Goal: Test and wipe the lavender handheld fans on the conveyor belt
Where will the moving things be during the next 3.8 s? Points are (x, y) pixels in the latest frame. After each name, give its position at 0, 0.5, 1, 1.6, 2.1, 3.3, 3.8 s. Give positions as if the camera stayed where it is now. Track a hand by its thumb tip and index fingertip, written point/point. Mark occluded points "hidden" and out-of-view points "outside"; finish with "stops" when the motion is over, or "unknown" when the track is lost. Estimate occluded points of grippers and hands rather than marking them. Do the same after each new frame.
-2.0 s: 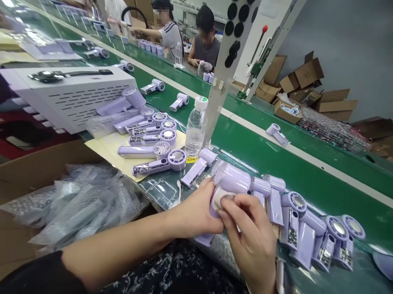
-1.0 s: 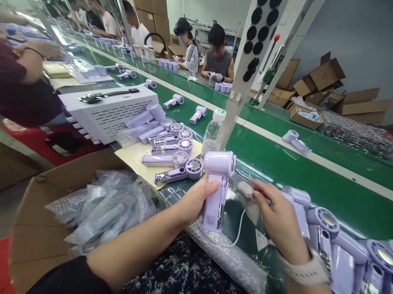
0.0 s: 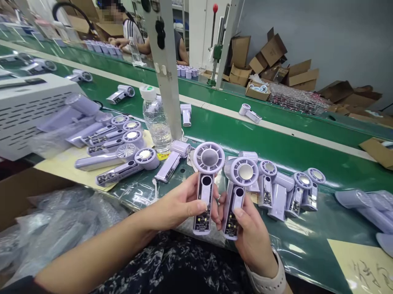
lavender handheld fan: (206, 181) (199, 177) (197, 173) (201, 172) (198, 172) (211, 185) (215, 186)
lavender handheld fan: (238, 190) (236, 188) (236, 190) (240, 188) (240, 188) (241, 197) (250, 201)
left hand: (212, 205)/(215, 194) (207, 194)/(207, 187) (203, 184)/(203, 180) (209, 182)/(206, 180) (207, 193)/(205, 178) (205, 172)/(211, 174) (214, 179)/(224, 189)
right hand: (235, 204)/(226, 194) (231, 201)/(224, 192) (232, 196)/(226, 190) (239, 193)/(229, 195) (239, 193)/(229, 196) (252, 194)/(242, 189) (259, 190)/(240, 197)

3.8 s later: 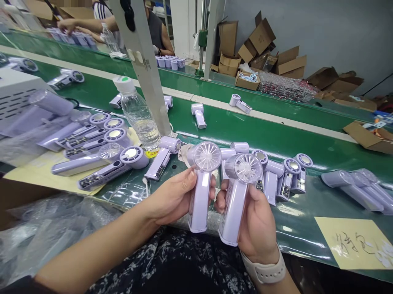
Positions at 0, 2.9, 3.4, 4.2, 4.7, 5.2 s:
white wiping cloth: (185, 153) (185, 153) (181, 173) (176, 208) (161, 233) (193, 158)
lavender handheld fan: (203, 180) (175, 185) (169, 185) (152, 173) (153, 176) (122, 178)
lavender handheld fan: (239, 190) hidden (390, 195) stops
left hand: (201, 173)/(212, 182) (192, 162)/(183, 140) (178, 175)/(179, 149) (163, 155)/(168, 142) (162, 154)/(167, 145) (114, 143)/(134, 133)

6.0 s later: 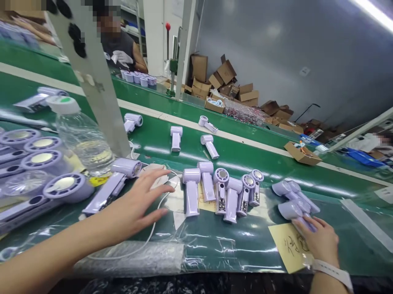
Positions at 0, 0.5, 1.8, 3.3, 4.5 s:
lavender handheld fan: (209, 145) (211, 146) (51, 172) (102, 191) (199, 194)
lavender handheld fan: (176, 137) (180, 138) (96, 155) (139, 172) (146, 190)
white charging cable: (152, 233) (152, 233) (152, 233) (163, 198) (156, 263)
left hand: (164, 208)/(171, 196) (191, 147)/(187, 143) outside/(47, 172) outside/(101, 199) (143, 222)/(155, 198)
right hand: (300, 218)/(300, 220) (213, 146)/(216, 144) (85, 248)/(87, 245) (134, 223)/(136, 249) (179, 213)/(184, 194)

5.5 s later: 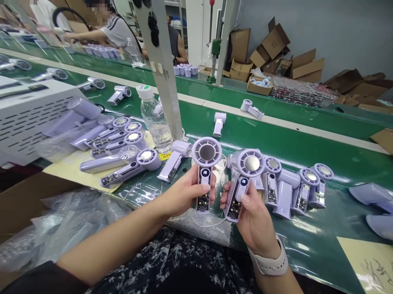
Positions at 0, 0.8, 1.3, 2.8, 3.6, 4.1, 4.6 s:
lavender handheld fan: (244, 180) (245, 185) (266, 212) (262, 183) (258, 182) (282, 195) (338, 224)
lavender handheld fan: (206, 169) (208, 171) (220, 191) (226, 166) (231, 170) (212, 205) (205, 163)
left hand: (214, 187)/(213, 174) (217, 184)/(213, 176) (229, 213)/(225, 195) (225, 166)/(233, 164) (230, 173)/(223, 169) (195, 186)/(212, 168) (217, 170)/(200, 111)
right hand: (238, 191)/(233, 183) (242, 196)/(235, 187) (262, 224)/(250, 217) (273, 173)/(256, 173) (266, 175)/(256, 164) unknown

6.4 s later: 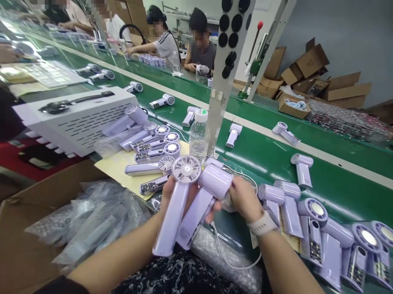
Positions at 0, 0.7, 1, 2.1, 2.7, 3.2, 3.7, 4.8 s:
white wiping cloth: (228, 200) (265, 198) (260, 195) hidden (250, 195) stops
lavender handheld fan: (206, 198) (230, 199) (243, 200) (273, 211) outside hidden hidden hidden
lavender handheld fan: (179, 196) (217, 216) (237, 226) (271, 229) outside outside hidden hidden
lavender handheld fan: (302, 169) (302, 169) (302, 169) (302, 169) (302, 169) (302, 169) hidden (242, 191)
lavender handheld fan: (233, 134) (233, 134) (233, 134) (233, 134) (233, 134) (233, 134) hidden (242, 176)
white charging cable: (236, 266) (236, 266) (236, 266) (236, 266) (236, 266) (236, 266) (236, 266) (257, 210)
right hand: (227, 182)/(225, 186) (270, 185)/(251, 180) (269, 184)/(260, 173) (270, 235)/(253, 190) outside (364, 201)/(362, 197) unknown

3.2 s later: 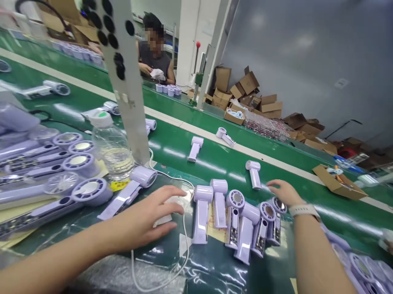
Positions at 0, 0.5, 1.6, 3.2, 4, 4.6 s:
lavender handheld fan: (254, 173) hidden (105, 198) (160, 215) (202, 222) (199, 223)
lavender handheld fan: (195, 148) hidden (147, 186) (182, 184) (163, 207) (160, 208)
white charging cable: (183, 260) (183, 260) (180, 219) outside stops
left hand: (168, 222)/(179, 220) (110, 246)/(125, 240) (54, 191)/(123, 202) (115, 233)/(137, 207) (155, 238)/(166, 216) (153, 248)/(163, 227)

